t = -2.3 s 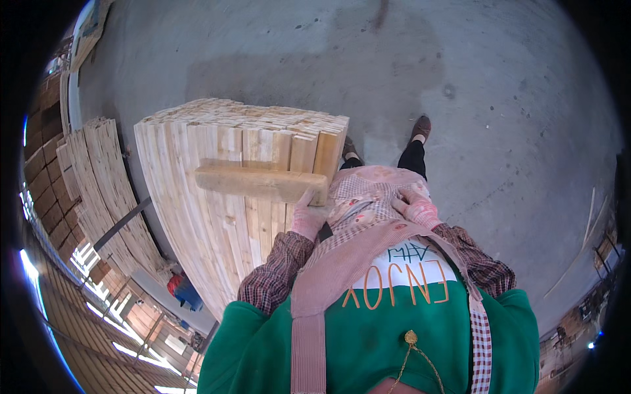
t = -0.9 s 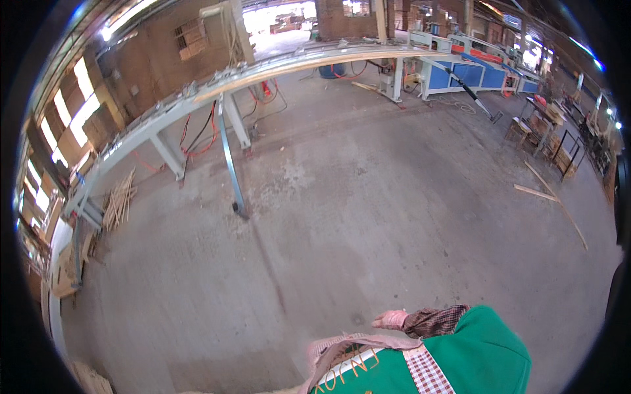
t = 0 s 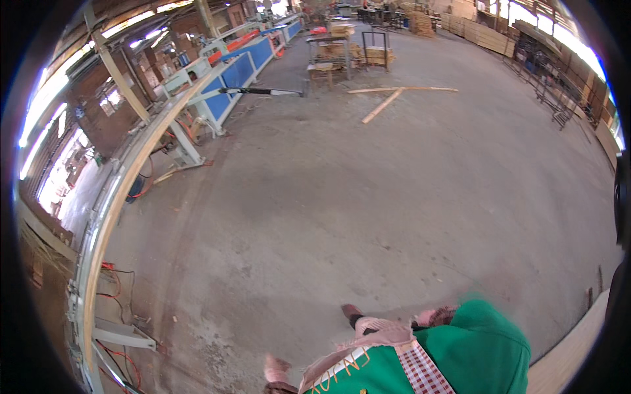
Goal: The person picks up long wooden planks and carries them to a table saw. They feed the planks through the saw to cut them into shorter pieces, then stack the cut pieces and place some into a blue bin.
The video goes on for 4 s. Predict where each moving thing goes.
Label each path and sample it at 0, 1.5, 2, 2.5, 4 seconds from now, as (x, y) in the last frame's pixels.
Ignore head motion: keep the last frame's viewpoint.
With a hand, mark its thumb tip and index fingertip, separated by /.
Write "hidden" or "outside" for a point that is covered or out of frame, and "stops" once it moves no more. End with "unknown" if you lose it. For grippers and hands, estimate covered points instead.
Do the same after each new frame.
bundle of long wooden planks: (118, 197) (118, 197) (118, 197) (135, 182) (124, 209)
left hand: (267, 354)/(278, 356) (204, 249)/(207, 258) (154, 208)/(143, 209) (137, 197)/(131, 187) (134, 194)/(133, 192)
right hand: (414, 329)/(417, 327) (257, 212)/(260, 210) (194, 195)/(198, 195) (153, 187)/(155, 185) (132, 187)/(129, 194)

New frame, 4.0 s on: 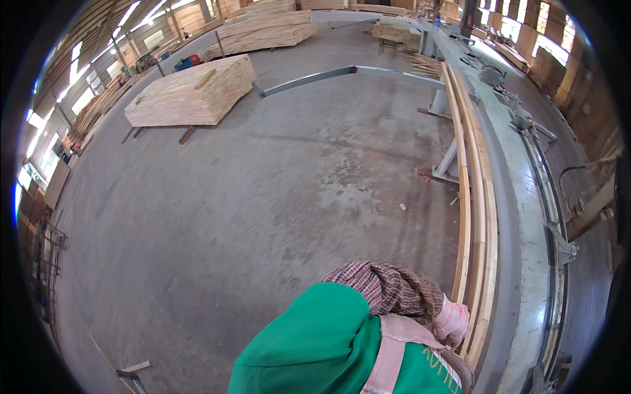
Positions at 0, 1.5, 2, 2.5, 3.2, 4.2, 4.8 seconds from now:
bundle of long wooden planks: (475, 305) (460, 330) (459, 325) (457, 336) (458, 331) (430, 302) (267, 184)
left hand: (440, 341)/(448, 347) (445, 338)/(485, 330) (441, 336)/(484, 329) (444, 336)/(483, 329) (444, 331)/(474, 323) (416, 329)/(449, 304) (254, 171)/(273, 175)
right hand: (453, 357)/(467, 343) (448, 364)/(456, 344) (452, 366)/(456, 350) (459, 357)/(457, 350) (429, 379)/(464, 366) (383, 388)/(413, 381) (214, 254)/(240, 253)

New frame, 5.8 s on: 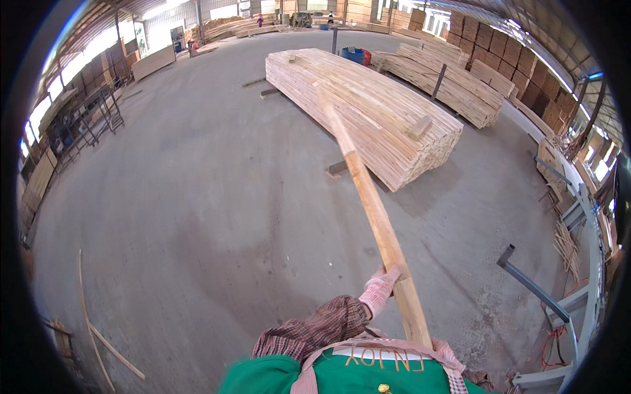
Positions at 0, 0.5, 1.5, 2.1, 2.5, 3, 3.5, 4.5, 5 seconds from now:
bundle of long wooden planks: (399, 281) (353, 82) (309, 51) (308, 59) (304, 48) (309, 47) (313, 57) (320, 64) (323, 60)
left hand: (399, 265)/(396, 265) (336, 161)/(339, 168) (314, 90)/(318, 95) (310, 76)/(312, 81) (302, 75)/(305, 79) (301, 79)/(302, 84) (303, 84)/(304, 89) (306, 80)/(305, 86) (306, 78)/(305, 84)
right hand: (417, 350)/(414, 340) (378, 209)/(367, 214) (324, 97)/(323, 107) (344, 109)/(350, 116) (326, 110)/(329, 115) (321, 96)/(326, 103) (324, 102)/(330, 110) (327, 98)/(333, 106) (319, 97)/(320, 100)

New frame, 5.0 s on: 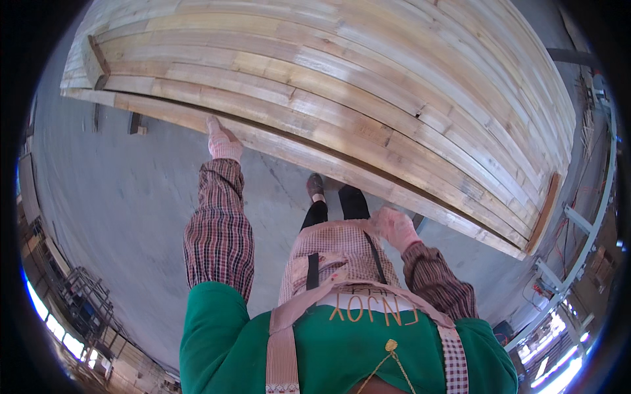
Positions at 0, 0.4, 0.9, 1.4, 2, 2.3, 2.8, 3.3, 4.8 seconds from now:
bundle of long wooden planks: (306, 158) (314, 176) (501, 329) (520, 360) (508, 366) (508, 366) hidden hidden hidden
left hand: (208, 114)/(215, 114) (216, 168)/(216, 146) (314, 152)/(309, 163) (342, 174)/(331, 170) (410, 169)/(410, 173) (447, 217)/(440, 212) (472, 281)/(464, 277) (471, 303)/(464, 299) (407, 363)/(409, 356)
right hand: (372, 227)/(370, 216) (356, 206)/(355, 201) (358, 196)/(362, 189) (423, 194)/(410, 192) (441, 268)/(432, 273) (410, 299)/(403, 292) (429, 308)/(421, 303) (412, 315)/(402, 314) (357, 352)/(353, 348)

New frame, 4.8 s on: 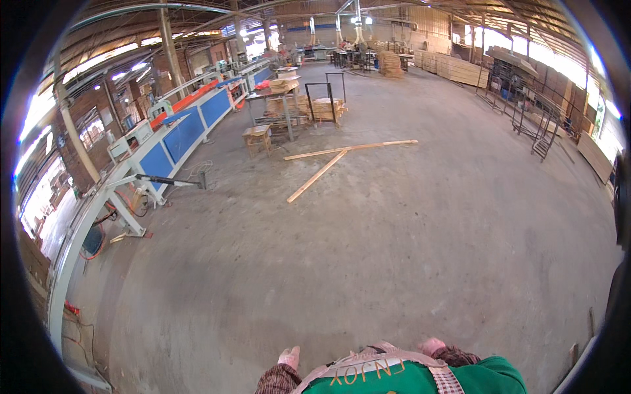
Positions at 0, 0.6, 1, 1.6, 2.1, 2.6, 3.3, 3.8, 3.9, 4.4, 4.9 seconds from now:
longer wooden plank: (351, 148) (351, 148) (351, 148) (351, 148) (351, 148) (351, 148) (364, 143) (378, 121) (380, 115) (380, 94) (392, 92)
shorter wooden plank: (317, 175) (317, 175) (317, 175) (317, 175) (317, 175) (317, 175) (333, 174) (326, 135) (320, 126) (340, 89) (362, 63)
left hand: (297, 349)/(291, 351) (302, 291)/(297, 296) (298, 255)/(297, 255) (323, 166)/(321, 174) (323, 157)/(330, 162) (331, 161)/(331, 169) (329, 164)/(331, 167) (328, 126)/(329, 128) (324, 118)/(326, 119) (343, 80)/(342, 81) (368, 69)/(368, 71)
right hand: (414, 350)/(420, 350) (392, 253)/(398, 255) (370, 220)/(370, 220) (383, 166)/(385, 170) (366, 131)/(367, 138) (364, 142)/(368, 149) (371, 142)/(372, 145) (380, 120)/(380, 125) (379, 113)/(380, 117) (380, 90)/(377, 92) (392, 88)/(389, 90)

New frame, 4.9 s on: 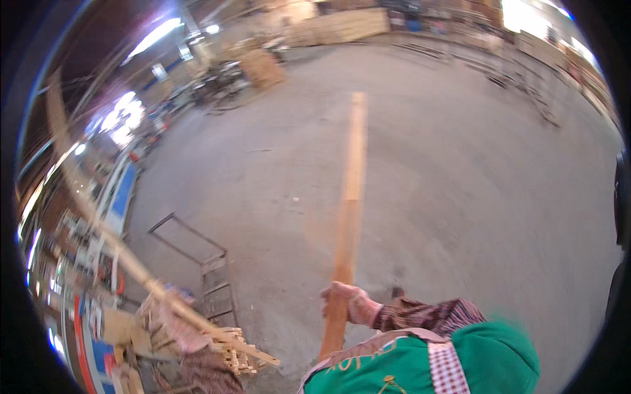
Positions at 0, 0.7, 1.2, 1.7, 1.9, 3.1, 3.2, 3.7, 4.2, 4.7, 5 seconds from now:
longer wooden plank: (341, 291) (361, 74) (402, 93) (367, 74) (339, 71) (318, 115) (318, 119) (282, 104) (279, 90) (272, 80) (263, 74)
shorter wooden plank: (133, 266) (249, 150) (251, 186) (272, 189) (285, 185) (298, 136) (294, 134) (282, 111) (273, 92) (267, 89) (261, 84)
left hand: (168, 304)/(177, 297) (261, 162)/(254, 171) (258, 182)/(255, 192) (272, 196)/(267, 204) (281, 193)/(277, 200) (294, 131)/(294, 127) (290, 129)/(291, 126) (269, 108)/(268, 108) (263, 90)/(267, 87) (261, 83)/(261, 87) (256, 79)/(257, 84)
right hand: (334, 281)/(325, 294) (399, 59)/(387, 65) (447, 76)/(450, 82) (417, 50)/(419, 49) (386, 50)/(390, 47) (310, 122)/(325, 122) (310, 126)/(318, 128) (274, 101)/(286, 107) (272, 90)/(279, 93) (267, 79)/(269, 83) (259, 75)/(261, 77)

